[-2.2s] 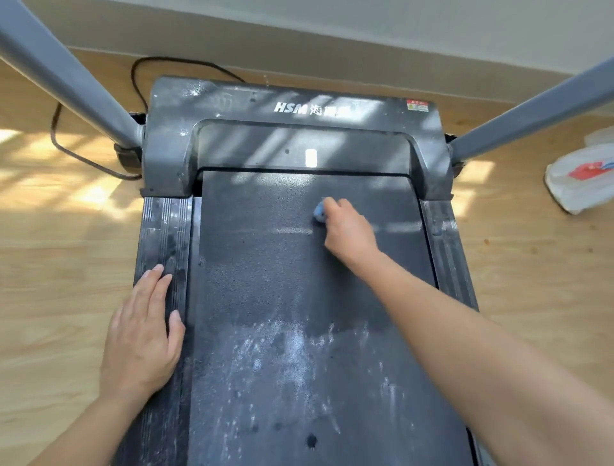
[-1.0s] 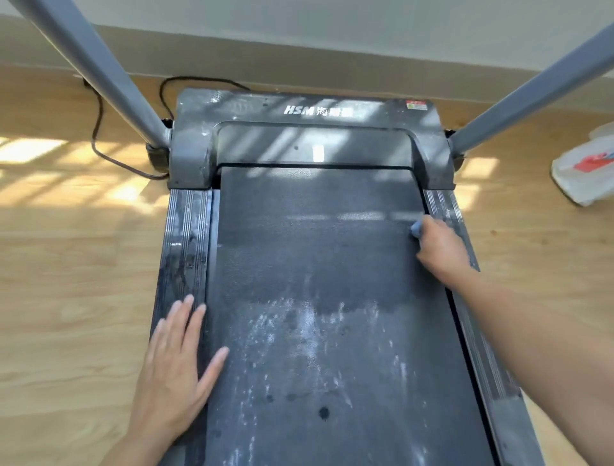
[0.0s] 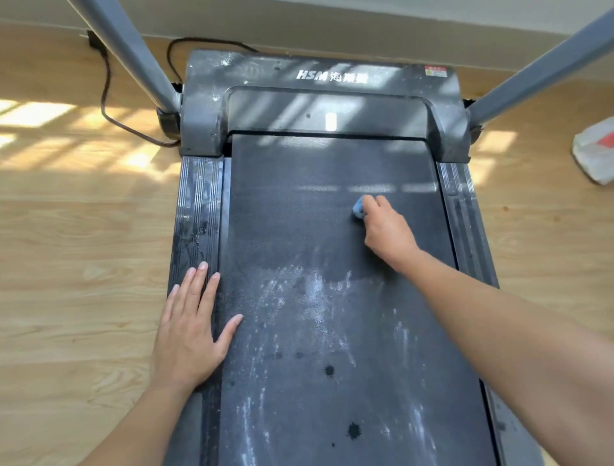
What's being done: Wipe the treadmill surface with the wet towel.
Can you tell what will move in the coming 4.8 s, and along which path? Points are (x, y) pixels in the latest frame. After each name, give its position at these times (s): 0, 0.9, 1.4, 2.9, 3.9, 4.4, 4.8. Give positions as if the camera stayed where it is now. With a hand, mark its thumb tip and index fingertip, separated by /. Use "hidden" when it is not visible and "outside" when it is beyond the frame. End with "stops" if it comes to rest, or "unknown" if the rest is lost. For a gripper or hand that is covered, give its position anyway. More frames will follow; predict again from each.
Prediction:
blue striped towel: (359, 208) (217, 240) (435, 244) (232, 244) (225, 392) (230, 415) (261, 254)
left hand: (236, 313)/(209, 273) (230, 313)/(205, 273) (236, 313)/(210, 273) (204, 330)/(198, 296) (195, 334)/(195, 299) stops
right hand: (378, 224)/(367, 217) (241, 249)/(234, 236) (445, 261)/(443, 248) (253, 249)/(244, 242) (241, 379)/(231, 382) (255, 429)/(237, 434) (281, 260)/(270, 257)

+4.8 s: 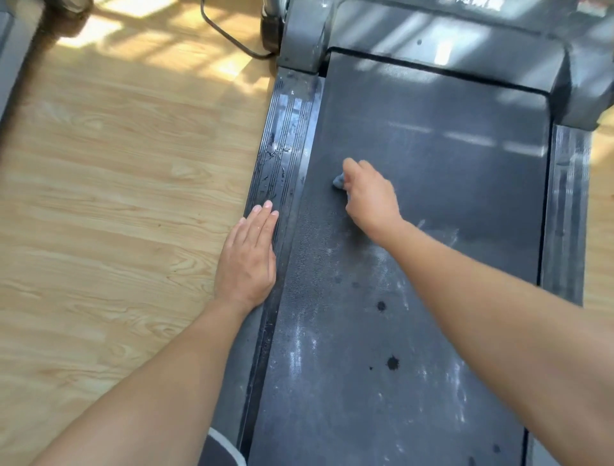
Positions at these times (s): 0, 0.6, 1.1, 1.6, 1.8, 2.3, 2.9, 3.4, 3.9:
blue striped towel: (340, 182) (337, 193) (339, 180) (379, 195) (392, 198) (405, 191) (413, 203) (427, 222) (430, 328)
left hand: (265, 240)/(269, 208) (291, 243)/(268, 208) stops
right hand: (358, 193)/(349, 186) (355, 207)/(348, 198) (358, 195)/(352, 181) (394, 207)/(392, 198) (392, 183)/(394, 178) (418, 191)/(417, 184) (423, 203)/(424, 201) (436, 224)/(440, 220) (439, 329)/(439, 331)

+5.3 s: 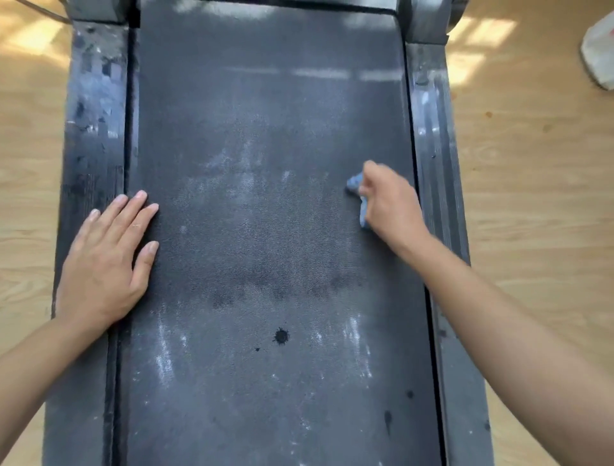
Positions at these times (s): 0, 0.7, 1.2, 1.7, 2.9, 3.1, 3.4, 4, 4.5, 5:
blue striped towel: (359, 193) (338, 188) (357, 261) (383, 259) (337, 330) (321, 357) (323, 324) (332, 314) (324, 329) (267, 233)
left hand: (152, 240)/(148, 201) (154, 237)/(151, 199) (155, 239)/(151, 200) (157, 237)/(153, 200) (328, 354)/(328, 312) (322, 346)/(313, 321) (303, 314)/(318, 301) (314, 284)/(314, 294) (314, 308)/(319, 315) (221, 233)/(217, 228)
right hand: (366, 192)/(369, 193) (344, 187)/(351, 184) (360, 261)/(361, 260) (397, 264)/(386, 261) (371, 317)/(326, 293) (330, 354)/(324, 316) (334, 317)/(340, 319) (343, 332)/(333, 311) (316, 323)/(325, 304) (271, 237)/(273, 220)

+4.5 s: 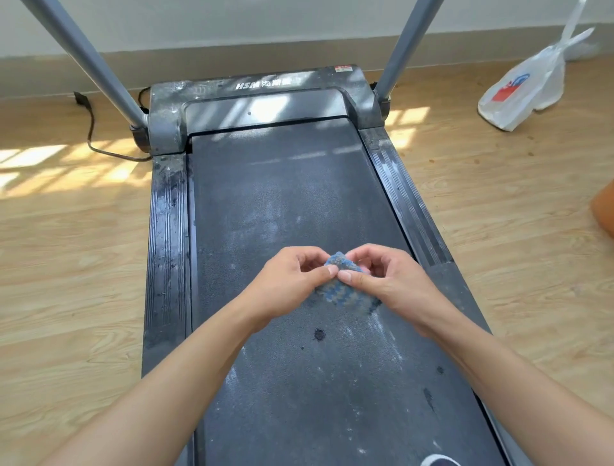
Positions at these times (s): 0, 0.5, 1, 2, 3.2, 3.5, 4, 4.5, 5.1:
blue striped towel: (345, 283) (295, 240) (239, 226) (239, 210) (310, 214) (207, 253) (271, 242) (371, 248) (226, 263)
left hand: (335, 266)/(340, 272) (267, 244)/(263, 242) (198, 308)/(182, 281) stops
right hand: (339, 274)/(342, 265) (299, 237)/(298, 228) (258, 211)/(255, 199) (251, 214)/(249, 212) (317, 216)/(316, 216) (219, 253)/(217, 249) (282, 247)/(282, 245) (377, 253)/(381, 254) (236, 269)/(232, 264)

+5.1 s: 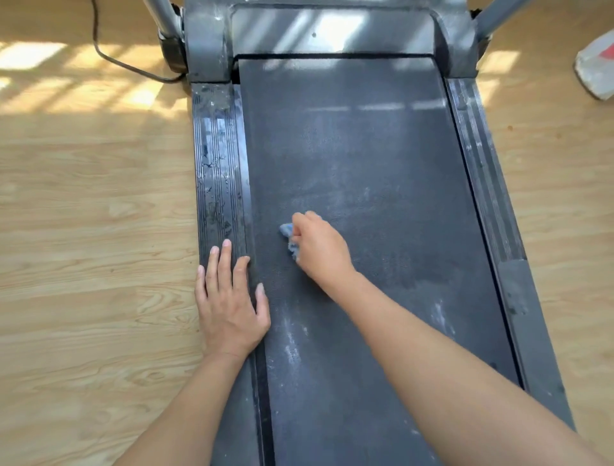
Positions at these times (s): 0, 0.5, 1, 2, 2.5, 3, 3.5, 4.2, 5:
blue striped towel: (290, 238) (286, 227) (283, 279) (289, 258) (462, 269) (426, 302) (440, 426) (405, 329) (458, 392)
left hand: (257, 283)/(239, 257) (254, 282)/(237, 254) (255, 285)/(236, 255) (251, 283)/(245, 254) (264, 287)/(258, 257) (313, 250)/(316, 258) outside/(402, 420) (316, 251)/(359, 289) (431, 369)/(411, 376)
right hand: (298, 243)/(296, 240) (302, 234)/(298, 228) (298, 279)/(295, 278) (301, 264)/(299, 258) (471, 268)/(475, 263) (441, 283)/(436, 271) (484, 379)/(431, 366) (496, 372)/(449, 301) (517, 375)/(421, 322)

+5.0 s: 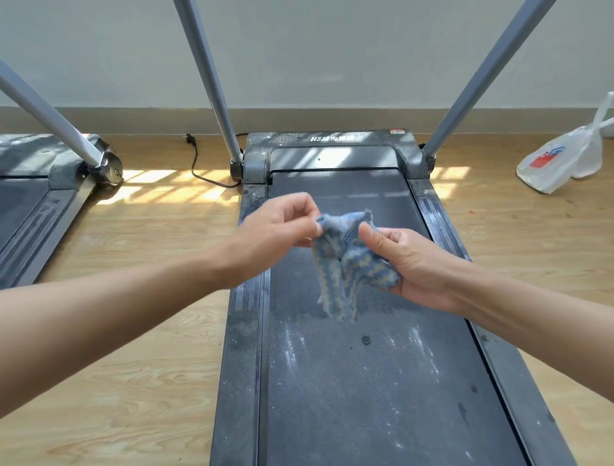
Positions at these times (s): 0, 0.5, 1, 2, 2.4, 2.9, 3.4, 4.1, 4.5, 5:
blue striped towel: (345, 258) (321, 275) (324, 294) (345, 256) (343, 263) (339, 259) (332, 251) (328, 247) (323, 249) (315, 264)
left hand: (322, 228)/(315, 232) (325, 221)/(323, 225) (322, 229)/(321, 234) (318, 253)/(302, 230) (316, 258)/(305, 245) (307, 263)/(299, 249) (289, 253)/(290, 248) (290, 247)/(293, 224) (301, 218)/(328, 229) (314, 245)/(311, 240)
right hand: (358, 234)/(341, 248) (342, 306)/(325, 283) (331, 295)/(316, 290) (355, 240)/(335, 245) (363, 244)/(355, 255) (364, 250)/(365, 251) (364, 250)/(362, 240) (356, 245)/(382, 224) (339, 212)/(342, 183) (320, 268)/(323, 267)

